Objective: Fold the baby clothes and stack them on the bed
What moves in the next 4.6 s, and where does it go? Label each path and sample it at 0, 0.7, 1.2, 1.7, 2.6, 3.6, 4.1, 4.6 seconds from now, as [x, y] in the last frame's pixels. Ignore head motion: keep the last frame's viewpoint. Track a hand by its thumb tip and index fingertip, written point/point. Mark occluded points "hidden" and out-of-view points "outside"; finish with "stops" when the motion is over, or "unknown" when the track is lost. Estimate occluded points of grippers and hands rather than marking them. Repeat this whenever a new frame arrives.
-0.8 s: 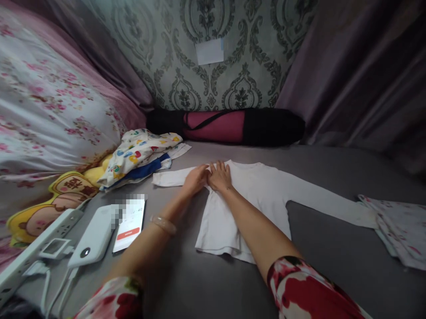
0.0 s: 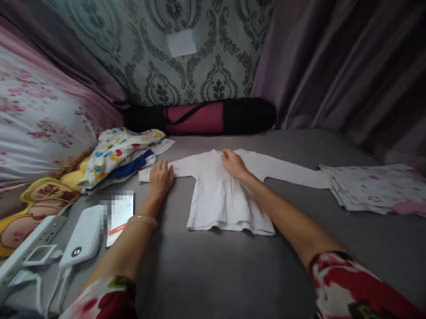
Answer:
left hand: [173, 167]/[169, 162] [200, 216]/[189, 227] [191, 219]/[186, 214] [187, 221]/[188, 220] [276, 216]/[268, 195] [270, 268]/[275, 254] [191, 175]/[185, 179] [189, 171]/[189, 171]
right hand: [223, 154]/[220, 151] [265, 225]/[273, 231] [280, 223]/[274, 210] [280, 230]/[269, 223] [276, 175]/[269, 174] [242, 208]/[236, 191] [214, 194]/[208, 194] [196, 187]/[200, 173]

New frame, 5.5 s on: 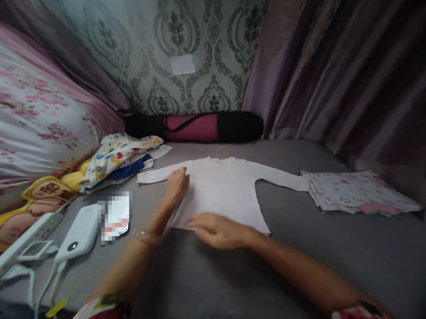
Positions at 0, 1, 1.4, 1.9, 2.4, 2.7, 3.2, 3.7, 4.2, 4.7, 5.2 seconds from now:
left hand: [188, 177]/[188, 172] [202, 214]/[203, 196] [202, 215]/[202, 196] [204, 215]/[203, 197] [227, 178]/[229, 174] [248, 173]/[248, 169] [255, 180]/[250, 163] [247, 174]/[243, 159] [214, 155]/[216, 163] [215, 163]/[213, 162] [207, 166]/[211, 164]
right hand: [197, 231]/[184, 227] [251, 263]/[239, 232] [302, 192]/[296, 193] [308, 183]/[307, 181] [295, 157]/[297, 156] [295, 150]/[296, 147] [280, 142]/[277, 138] [258, 143]/[257, 140] [229, 154]/[226, 156] [250, 161]/[246, 160] [234, 168]/[241, 161]

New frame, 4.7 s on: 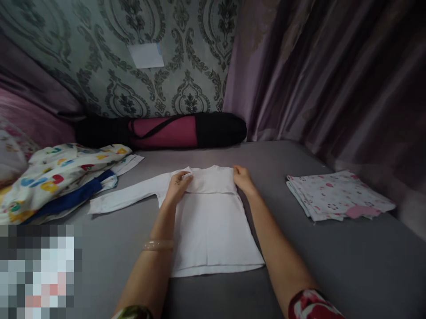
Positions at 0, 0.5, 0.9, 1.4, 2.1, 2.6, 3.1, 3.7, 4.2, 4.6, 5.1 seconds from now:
white long-sleeved baby shirt: [207, 214] [207, 212] [207, 213] [209, 212] [207, 211] [207, 211] [207, 211] [204, 210] [190, 214] [192, 218] [201, 215]
left hand: [194, 177]/[193, 175] [186, 180]/[190, 177] [183, 182]/[190, 180] [183, 182]/[189, 180] [191, 186]/[186, 178] [171, 176]/[169, 174] [114, 197]/[99, 202] [107, 191]/[105, 191] [118, 157]/[121, 152] [150, 154]/[154, 155] [167, 193]/[165, 181]
right hand: [234, 170]/[230, 167] [217, 179]/[225, 170] [218, 179]/[226, 170] [219, 180]/[227, 170] [207, 176]/[215, 166] [192, 179]/[200, 169] [176, 184]/[180, 174] [168, 183]/[169, 175] [159, 186]/[167, 174] [183, 170]/[179, 173] [213, 161]/[200, 169]

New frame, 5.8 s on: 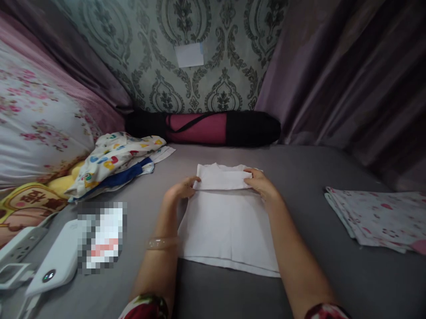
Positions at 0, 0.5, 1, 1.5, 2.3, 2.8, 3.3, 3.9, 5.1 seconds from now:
left hand: [190, 193]/[200, 182] [193, 193]/[200, 178] [194, 193]/[200, 178] [192, 183]/[193, 173] [215, 178]/[208, 169] [212, 179]/[206, 169] [220, 199]/[217, 182] [220, 267]/[226, 247] [171, 266]/[183, 254]
right hand: [246, 181]/[242, 171] [248, 181]/[244, 171] [252, 180]/[247, 174] [252, 177]/[245, 171] [224, 184]/[229, 174] [242, 186]/[240, 176] [240, 197]/[237, 184] [233, 298]/[218, 265] [292, 288]/[276, 275]

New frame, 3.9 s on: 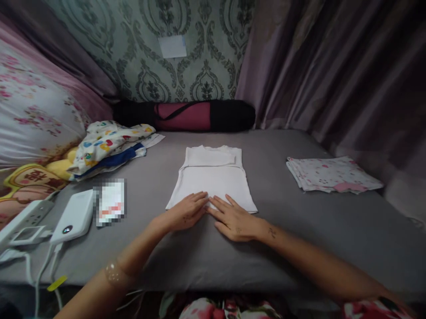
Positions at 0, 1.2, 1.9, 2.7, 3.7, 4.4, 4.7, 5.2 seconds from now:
white long-sleeved baby shirt: [212, 177] [213, 178] [213, 176] [213, 172] [215, 158] stops
left hand: [206, 209]/[211, 200] [170, 213]/[179, 207] [174, 208]/[180, 208] [173, 191]/[174, 189] [188, 149]/[188, 147] [188, 150]/[186, 151] [188, 147]/[184, 149] [212, 160]/[210, 154]
right hand: [216, 225]/[205, 209] [255, 214]/[246, 211] [256, 204]/[249, 206] [257, 191]/[252, 187] [242, 148]/[243, 148] [241, 150]/[243, 153] [243, 149]/[243, 155] [214, 160]/[213, 152]

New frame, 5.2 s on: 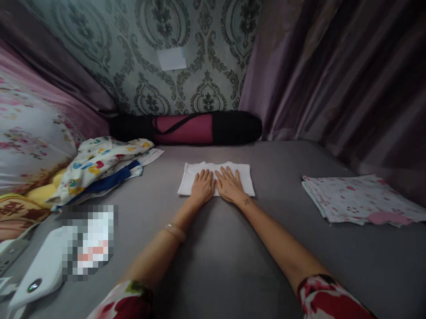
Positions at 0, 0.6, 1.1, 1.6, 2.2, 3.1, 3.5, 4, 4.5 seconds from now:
left hand: [214, 180]/[212, 172] [213, 174]/[212, 169] [214, 174]/[210, 166] [204, 172]/[197, 166] [196, 173]/[189, 167] [207, 173]/[202, 167] [197, 167]/[197, 162] [176, 165]/[177, 160] [176, 165]/[179, 160]
right hand: [217, 181]/[215, 171] [218, 176]/[216, 168] [220, 175]/[219, 166] [228, 173]/[230, 165] unknown

